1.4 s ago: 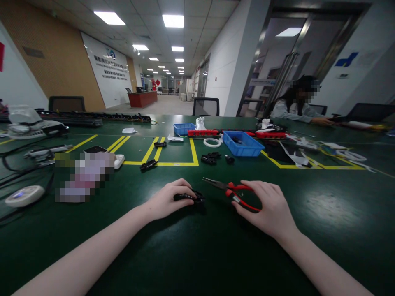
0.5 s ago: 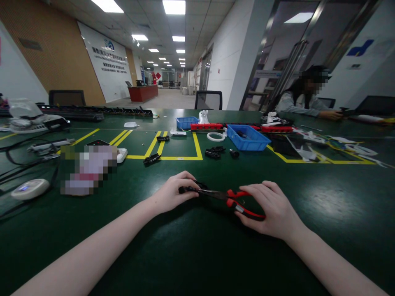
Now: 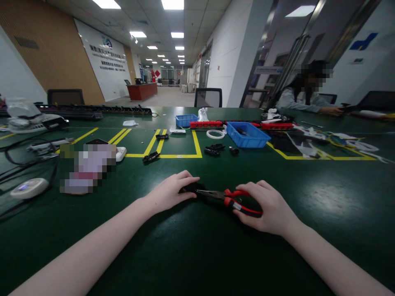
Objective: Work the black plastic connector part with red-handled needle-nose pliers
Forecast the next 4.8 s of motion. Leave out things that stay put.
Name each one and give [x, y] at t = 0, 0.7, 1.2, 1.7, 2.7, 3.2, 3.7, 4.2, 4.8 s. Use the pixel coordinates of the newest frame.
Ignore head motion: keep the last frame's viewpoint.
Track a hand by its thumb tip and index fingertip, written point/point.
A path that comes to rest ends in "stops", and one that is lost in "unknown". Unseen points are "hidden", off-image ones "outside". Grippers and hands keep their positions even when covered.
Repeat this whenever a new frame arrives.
left hand: [194, 194]/[202, 178] [195, 195]/[201, 185] [197, 200]/[197, 188] [198, 200]/[196, 189] [198, 201]/[197, 190] [197, 200]/[195, 190] [198, 200]/[196, 189] stops

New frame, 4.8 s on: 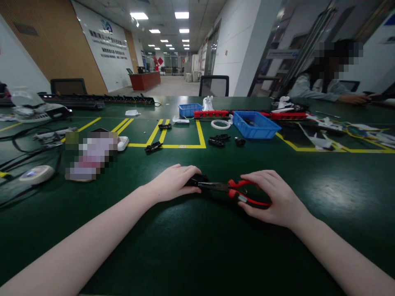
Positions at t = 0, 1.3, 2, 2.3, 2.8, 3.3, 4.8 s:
red-handled needle-nose pliers: [233, 189] [235, 191] [234, 191] [234, 191] [233, 191] [234, 191] [200, 194]
right hand: [242, 199]/[240, 178] [242, 200]/[241, 182] [243, 200]/[240, 181] [242, 200]/[240, 182] [241, 201]/[240, 181] [242, 201]/[239, 182] [211, 202]/[207, 179]

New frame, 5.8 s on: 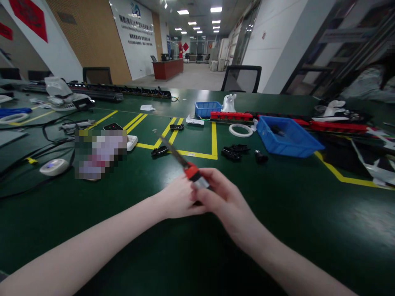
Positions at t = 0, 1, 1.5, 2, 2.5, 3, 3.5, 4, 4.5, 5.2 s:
red-handled needle-nose pliers: [193, 174] [252, 210] [251, 212] [248, 212] [248, 212] [249, 212] [248, 211] [253, 212] [253, 211] [252, 214]
right hand: [192, 189]/[189, 175] [246, 217]/[249, 196] [247, 221]/[247, 198] [253, 213]/[245, 198] [256, 208]/[247, 202] [256, 209]/[247, 203] [256, 208]/[250, 202] [260, 208]/[253, 201] [259, 207]/[252, 200] [261, 212]/[250, 202]

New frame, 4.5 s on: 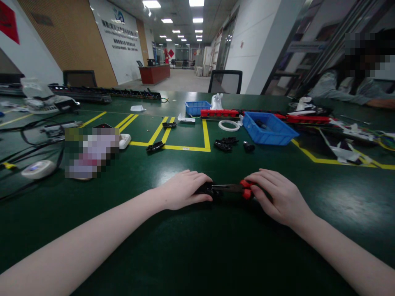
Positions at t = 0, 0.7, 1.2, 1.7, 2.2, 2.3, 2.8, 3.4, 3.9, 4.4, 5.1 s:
black plastic connector part: [208, 189] [208, 189] [208, 189] [209, 195] [210, 198] [210, 198] [210, 197] [209, 194] [208, 191] stops
left hand: [211, 199]/[211, 186] [212, 200]/[213, 185] [211, 200]/[213, 185] [213, 206]/[216, 190] [214, 211]/[219, 194] [214, 211]/[218, 195] [214, 210]/[218, 194] [214, 204]/[215, 189] [214, 200]/[214, 187] [212, 195]/[210, 182] [212, 198]/[212, 184]

